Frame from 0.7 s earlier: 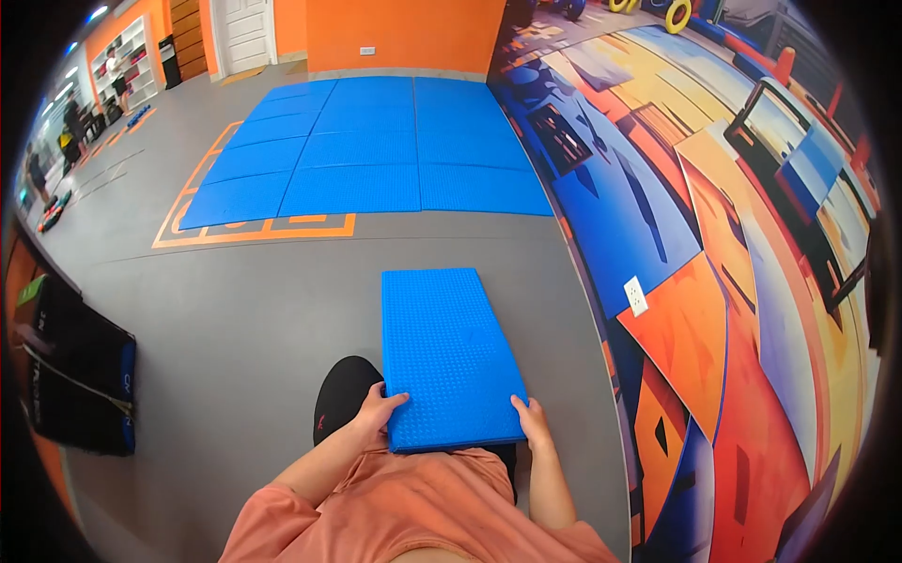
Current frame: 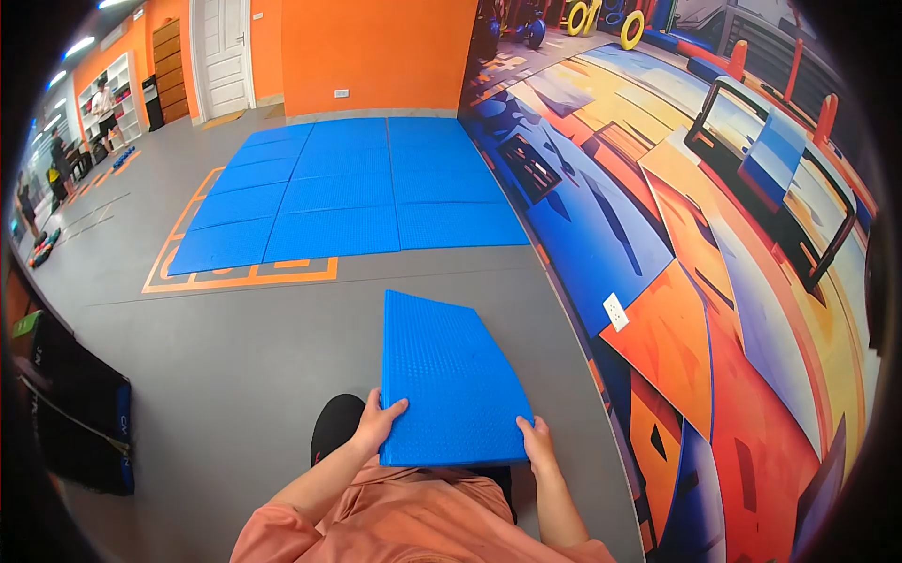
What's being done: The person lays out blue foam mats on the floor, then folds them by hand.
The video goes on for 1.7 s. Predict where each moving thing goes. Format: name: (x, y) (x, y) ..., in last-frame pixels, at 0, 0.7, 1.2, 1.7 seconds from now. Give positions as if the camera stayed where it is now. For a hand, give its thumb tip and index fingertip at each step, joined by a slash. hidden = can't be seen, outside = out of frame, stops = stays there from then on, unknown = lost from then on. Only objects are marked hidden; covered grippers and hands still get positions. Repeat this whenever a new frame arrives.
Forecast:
blue foam mat: (451, 377) (427, 203) (397, 274) (393, 287)
left hand: (405, 402)/(392, 393) (345, 288)/(326, 255) (358, 320)/(331, 312) (374, 323)/(348, 310)
right hand: (519, 418)/(520, 417) (516, 301)/(527, 286) (442, 316)/(458, 315) (424, 306)/(438, 294)

